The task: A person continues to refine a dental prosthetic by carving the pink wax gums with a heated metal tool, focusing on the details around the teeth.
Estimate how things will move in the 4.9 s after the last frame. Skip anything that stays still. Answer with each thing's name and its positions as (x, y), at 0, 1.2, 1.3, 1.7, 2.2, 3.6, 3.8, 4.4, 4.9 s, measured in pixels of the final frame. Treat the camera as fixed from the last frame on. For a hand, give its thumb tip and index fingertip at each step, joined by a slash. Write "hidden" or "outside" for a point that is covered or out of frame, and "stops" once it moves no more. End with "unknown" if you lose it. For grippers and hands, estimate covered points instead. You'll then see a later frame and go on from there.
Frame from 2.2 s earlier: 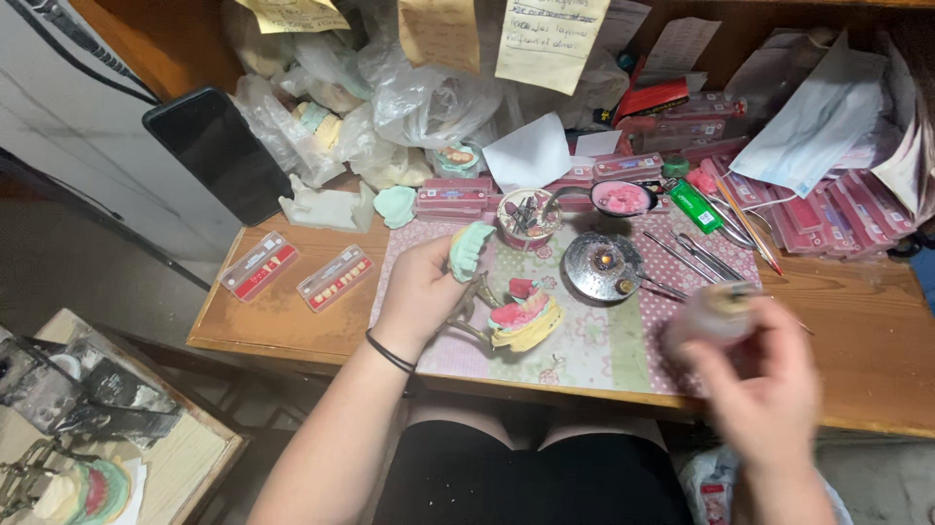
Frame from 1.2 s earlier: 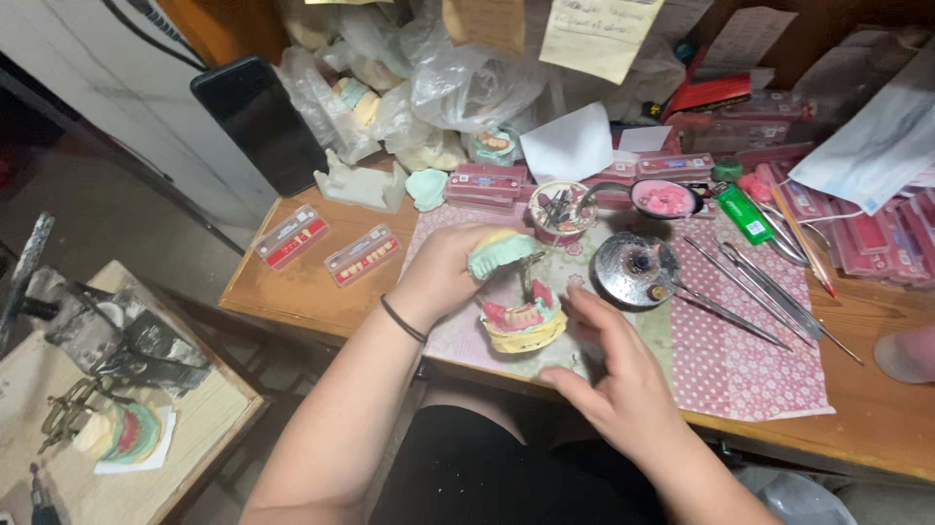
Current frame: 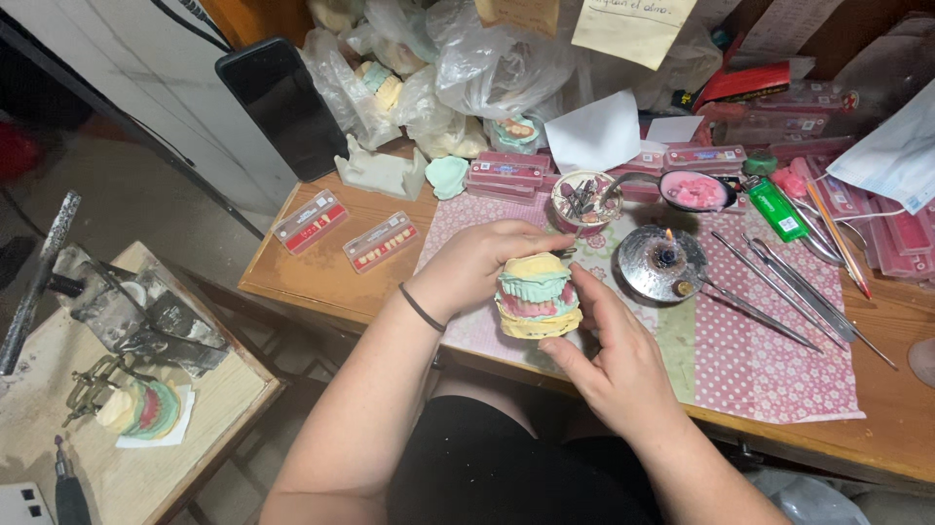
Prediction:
hinged dental articulator with green and yellow casts and pink wax gums: (536, 296) (532, 282) (533, 283) (555, 288) (592, 316) (596, 315) (596, 315) (590, 314) (579, 317)
left hand: (530, 265)/(568, 244) (538, 250)/(550, 232) (532, 252)/(552, 233) (534, 259)/(564, 209) (574, 287)/(616, 254) (603, 314)/(633, 268) (603, 316)/(633, 269) (594, 305)/(632, 263) (571, 289)/(611, 250)
right hand: (546, 341)/(573, 270) (542, 343)/(569, 280) (550, 342)/(572, 279) (594, 344)/(604, 273) (600, 368)/(624, 282) (603, 359)/(629, 278) (603, 359)/(629, 278) (602, 357)/(626, 284) (594, 355)/(615, 283)

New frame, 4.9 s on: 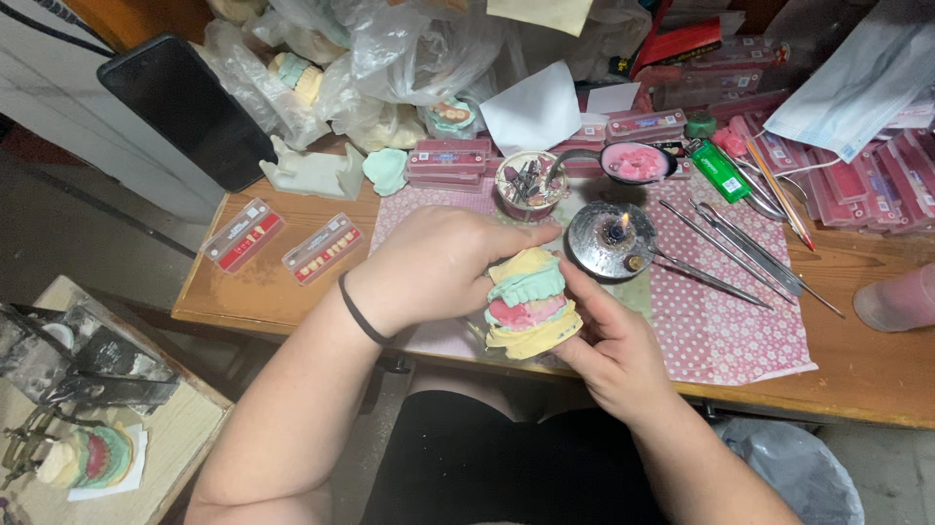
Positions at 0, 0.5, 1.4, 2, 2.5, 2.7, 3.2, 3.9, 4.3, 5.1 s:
hinged dental articulator with green and yellow casts and pink wax gums: (529, 303) (521, 294) (520, 293) (507, 277) (476, 252) stops
metal wax carving knife: (710, 280) (710, 280) (710, 280) (710, 280) (710, 280) (707, 277) (693, 289) (683, 273) (638, 343) (545, 371)
left hand: (512, 278)/(549, 233) (493, 268)/(535, 224) (481, 268)/(524, 233) (477, 242)/(509, 188) (458, 224)/(440, 165) (461, 219)/(435, 162) (468, 252)/(431, 173) (483, 342)/(478, 306) (500, 314)/(500, 274) (501, 309)/(495, 287)
right hand: (548, 341)/(563, 264) (549, 327)/(564, 266) (546, 321)/(562, 276) (520, 343)/(548, 272) (600, 304)/(615, 288) (707, 288)/(723, 276) (690, 303)/(697, 263) (686, 274)/(674, 261) (629, 338)/(630, 322) (533, 365)/(558, 385)

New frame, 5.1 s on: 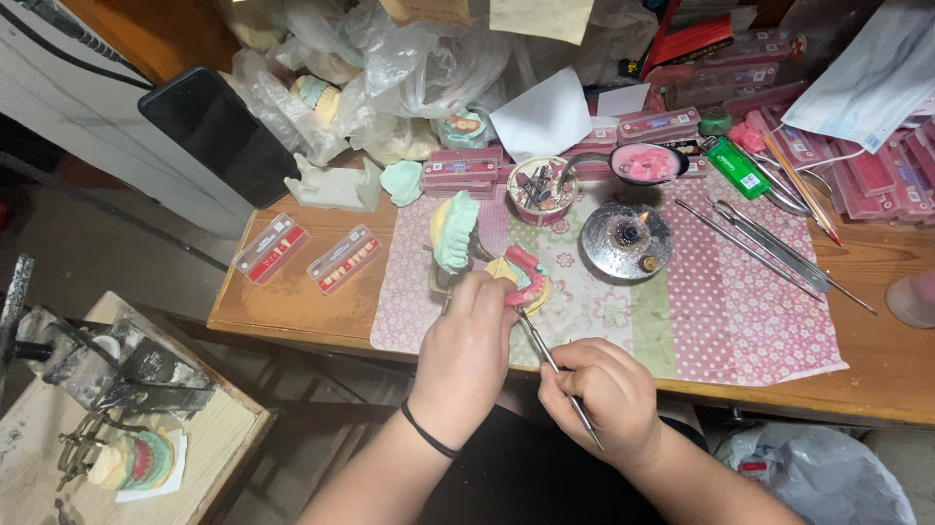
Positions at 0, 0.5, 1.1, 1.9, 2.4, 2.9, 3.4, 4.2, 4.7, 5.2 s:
metal wax carving knife: (558, 373) (552, 367) (550, 364) (560, 377) (543, 371) (536, 365) (550, 340) (565, 271) (532, 278) (516, 267)
right hand: (545, 367)/(570, 387) (543, 374)/(566, 387) (539, 365)/(563, 386) (543, 366)/(569, 383) (536, 373)/(559, 390) (527, 368)/(545, 381) (533, 338)/(563, 360) (545, 271)/(558, 272) (515, 299)/(526, 291) (514, 285)/(509, 277)

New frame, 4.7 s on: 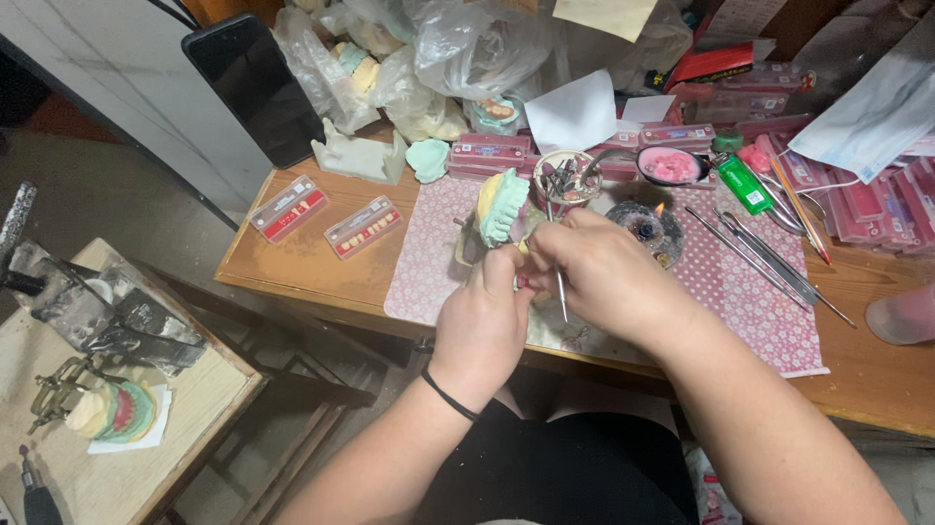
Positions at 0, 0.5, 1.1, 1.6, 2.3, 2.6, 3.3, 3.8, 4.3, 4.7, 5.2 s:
hinged dental articulator with green and yellow casts and pink wax gums: (501, 233) (501, 233) (499, 234) (493, 236) (505, 241) (513, 242) (510, 240) (510, 240) (515, 241) (544, 232) (533, 231)
metal wax carving knife: (557, 260) (542, 248) (537, 261) (525, 265) (580, 257) (805, 199) (874, 141) (774, 296) (714, 278) (722, 267) (726, 273)
left hand: (529, 297)/(516, 264) (525, 292)/(514, 278) (521, 292)/(517, 299) (517, 294)/(510, 304) (525, 300)/(521, 300) (528, 300)/(533, 284) (484, 302)/(494, 287) (422, 202)/(440, 183) (530, 238)/(529, 147) (555, 204)/(526, 134) (533, 198)/(525, 155)
right hand: (537, 279)/(550, 271) (538, 265)/(534, 256) (536, 260)/(528, 252) (544, 270)/(531, 254) (568, 267)/(568, 263) (764, 187)/(796, 198) (844, 107)/(875, 107) (796, 263)/(729, 234) (712, 254)/(692, 252) (712, 262)/(704, 246) (727, 265)/(709, 255)

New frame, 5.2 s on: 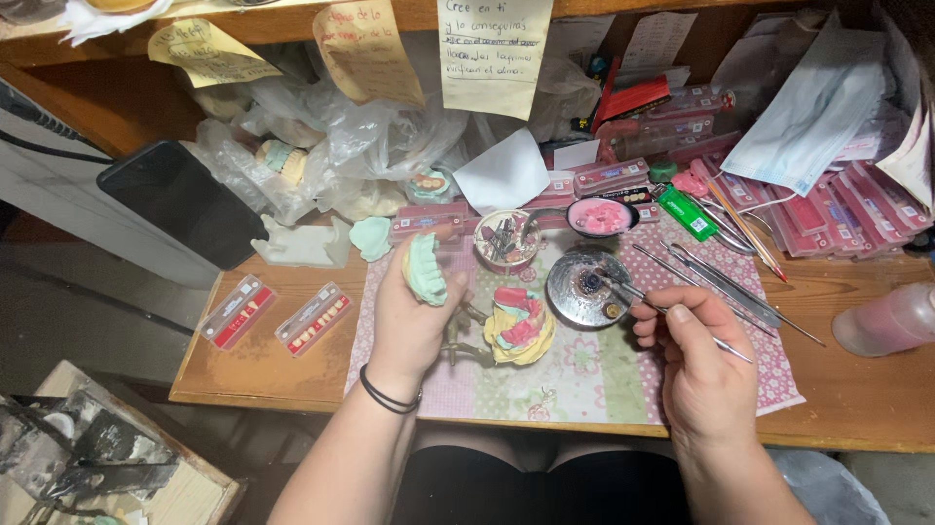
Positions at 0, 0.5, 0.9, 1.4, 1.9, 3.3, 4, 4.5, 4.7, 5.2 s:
metal wax carving knife: (675, 316) (673, 321) (670, 321) (669, 319) (668, 318) (665, 319) (587, 380) stops
right hand: (674, 309)/(655, 298) (674, 307)/(651, 302) (664, 314)/(649, 302) (665, 312)/(651, 301) (665, 312)/(649, 300) (660, 312)/(647, 301) (583, 386)/(566, 367) (586, 382)/(568, 365) (585, 382)/(567, 366) (579, 387)/(562, 369)

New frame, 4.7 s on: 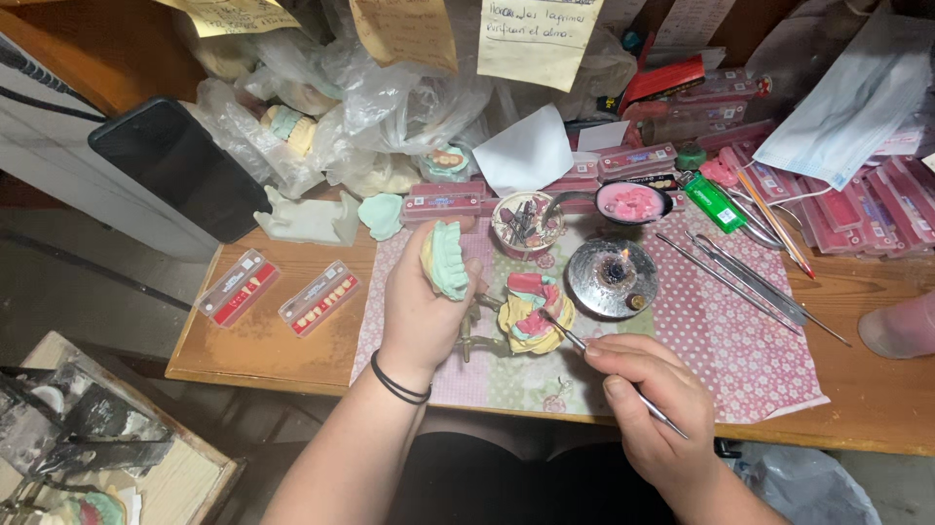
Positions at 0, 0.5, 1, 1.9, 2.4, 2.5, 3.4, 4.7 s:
metal wax carving knife: (614, 373) (608, 378) (606, 379) (606, 379) (610, 382) (610, 383) (607, 392) (629, 390)
right hand: (614, 378)/(594, 360) (607, 383)/(588, 362) (605, 383)/(586, 365) (600, 388)/(581, 366) (602, 388)/(585, 374) (603, 391)/(583, 376) (603, 402)/(579, 381) (625, 392)/(599, 380)

